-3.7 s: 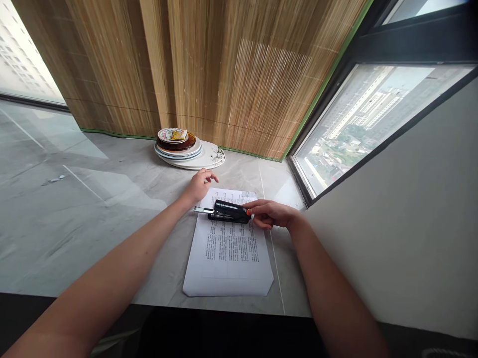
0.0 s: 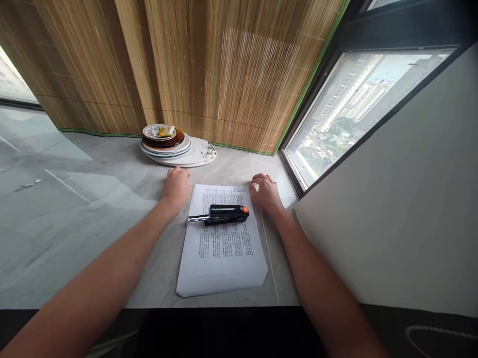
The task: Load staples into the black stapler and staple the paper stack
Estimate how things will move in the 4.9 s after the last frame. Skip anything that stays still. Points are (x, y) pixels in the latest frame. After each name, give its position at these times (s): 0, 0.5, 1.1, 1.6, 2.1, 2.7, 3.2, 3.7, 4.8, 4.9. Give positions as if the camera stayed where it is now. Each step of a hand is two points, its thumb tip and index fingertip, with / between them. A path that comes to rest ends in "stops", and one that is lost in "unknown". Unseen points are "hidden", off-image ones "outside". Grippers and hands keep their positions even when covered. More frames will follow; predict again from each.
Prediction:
black stapler: (226, 214) (223, 212) (234, 193) (232, 192) (232, 192) (234, 190) (234, 191) (235, 191) (241, 191) (241, 191)
small strip of staples: hidden hidden (201, 173) (203, 172) (206, 170) (212, 175) (217, 187) hidden hidden hidden
left hand: (184, 181)/(191, 179) (198, 170)/(201, 169) (201, 170)/(206, 170) (199, 176)/(204, 172) (207, 169)/(208, 167) (215, 177)/(216, 173) (221, 190)/(224, 187) stops
right hand: (252, 185)/(249, 186) (222, 218)/(219, 210) (230, 197)/(231, 190) (229, 197)/(229, 191) (230, 197)/(229, 191) (233, 195)/(232, 189) (235, 194)/(233, 189) (234, 194)/(234, 189) (239, 195)/(239, 190) (239, 195)/(238, 190)

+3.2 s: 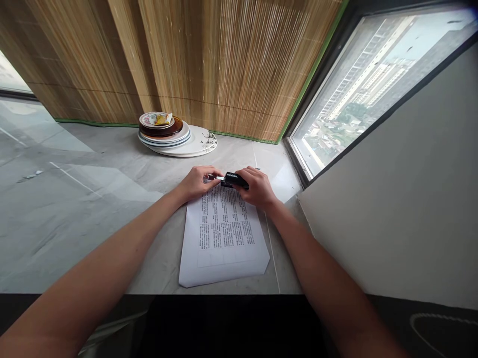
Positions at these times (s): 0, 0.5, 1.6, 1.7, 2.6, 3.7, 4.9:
black stapler: (235, 181) (236, 181) (241, 181) (241, 181) (240, 180) (240, 181) (214, 201)
left hand: (221, 181)/(225, 177) (221, 181)/(225, 177) (222, 182)/(225, 180) (223, 182)/(226, 179) (224, 181)/(225, 180) (223, 183)/(225, 180) (188, 149)/(188, 162)
right hand: (235, 184)/(234, 179) (235, 184)/(235, 179) (241, 185)/(240, 180) (240, 186)/(239, 180) (239, 185)/(238, 179) (240, 186)/(238, 180) (211, 210)/(213, 202)

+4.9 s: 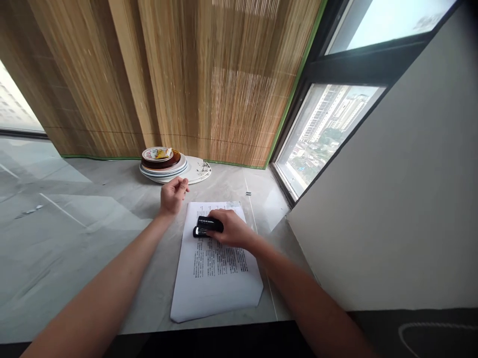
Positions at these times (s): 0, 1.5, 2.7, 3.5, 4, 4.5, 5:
black stapler: (210, 227) (218, 235) (232, 202) (242, 201) (243, 195) (243, 194) (210, 224)
stack of printed paper: (217, 260) (217, 260) (220, 254) (204, 248) (200, 249) stops
left hand: (187, 180)/(186, 191) (164, 172)/(164, 190) (202, 206)/(216, 203) (206, 210)/(224, 208) (207, 212)/(225, 211) (207, 212)/(224, 212) (207, 207)/(214, 209)
right hand: (207, 236)/(210, 228) (214, 215)/(209, 202) (231, 199)/(229, 189) (239, 201)/(231, 194) (245, 195)/(239, 187) (245, 193)/(239, 184) (208, 223)/(201, 215)

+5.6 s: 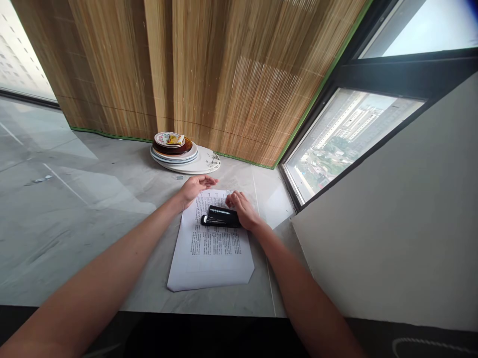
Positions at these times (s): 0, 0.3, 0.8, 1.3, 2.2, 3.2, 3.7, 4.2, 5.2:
black stapler: (222, 217) (222, 217) (223, 216) (226, 210) (234, 204) (231, 217) (231, 217) (231, 217) (235, 197)
small strip of staples: (178, 177) (178, 177) (178, 177) (178, 177) (178, 177) (178, 177) hidden hidden (206, 176)
small strip of staples: hidden hidden hidden hidden (198, 180) (230, 184) (246, 186) (251, 188) (253, 189)
left hand: (210, 189)/(214, 183) (209, 189)/(214, 184) (211, 188)/(214, 184) (210, 182)/(213, 180) (203, 177)/(212, 172) (222, 199)/(229, 187) (198, 173)/(200, 173) (185, 184)/(191, 181) (209, 174)/(207, 173)
right hand: (233, 193)/(228, 208) (234, 199)/(234, 202) (239, 218)/(231, 212) (225, 217)/(222, 208) (230, 207)/(231, 202) (224, 200)/(218, 193) (248, 189)/(246, 191) (250, 189)/(248, 188) (232, 200)/(231, 188)

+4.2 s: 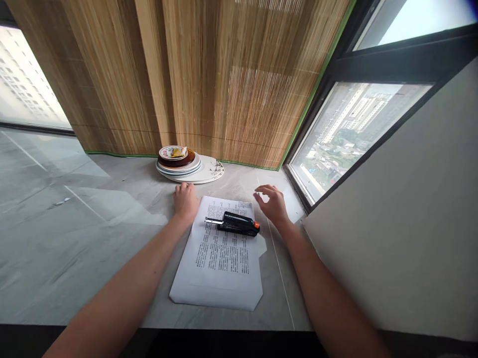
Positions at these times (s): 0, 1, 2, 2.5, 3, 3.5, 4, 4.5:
black stapler: (239, 224) (241, 203) (241, 203) (243, 203) (236, 214) (227, 219) (233, 222) (233, 222)
small strip of staples: (257, 193) (258, 193) (258, 193) (258, 193) (258, 193) (258, 193) (227, 194) (194, 195)
left hand: (191, 194)/(197, 191) (213, 183)/(211, 182) (227, 205)/(228, 200) (224, 204)/(226, 203) (229, 215)/(229, 203) (191, 171)/(192, 184) (174, 171)/(171, 189) (171, 172)/(169, 189)
right hand: (255, 194)/(253, 193) (238, 206)/(236, 195) (238, 206)/(235, 196) (240, 206)/(237, 196) (233, 216)/(227, 208) (226, 229)/(223, 218) (231, 207)/(233, 195) (204, 215)/(198, 201)

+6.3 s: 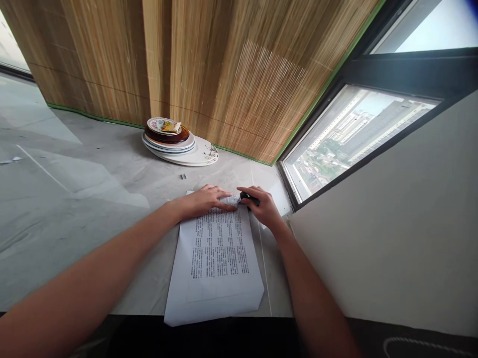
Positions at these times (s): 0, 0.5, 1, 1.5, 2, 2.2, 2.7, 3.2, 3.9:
black stapler: (249, 200) (242, 200) (241, 200) (240, 199) (258, 188) (255, 189) (252, 189) stops
left hand: (219, 204)/(236, 211) (215, 205)/(236, 213) (213, 204)/(235, 213) (212, 204)/(234, 214) (209, 206)/(233, 211) (206, 205)/(232, 209) (167, 208)/(186, 201) (141, 232)/(135, 215) (142, 227)/(137, 210)
right hand: (243, 199)/(236, 189) (239, 199)/(229, 189) (238, 200)/(228, 192) (237, 202)/(229, 195) (257, 189)/(259, 184) (255, 189)/(258, 185) (251, 191)/(253, 187) unknown

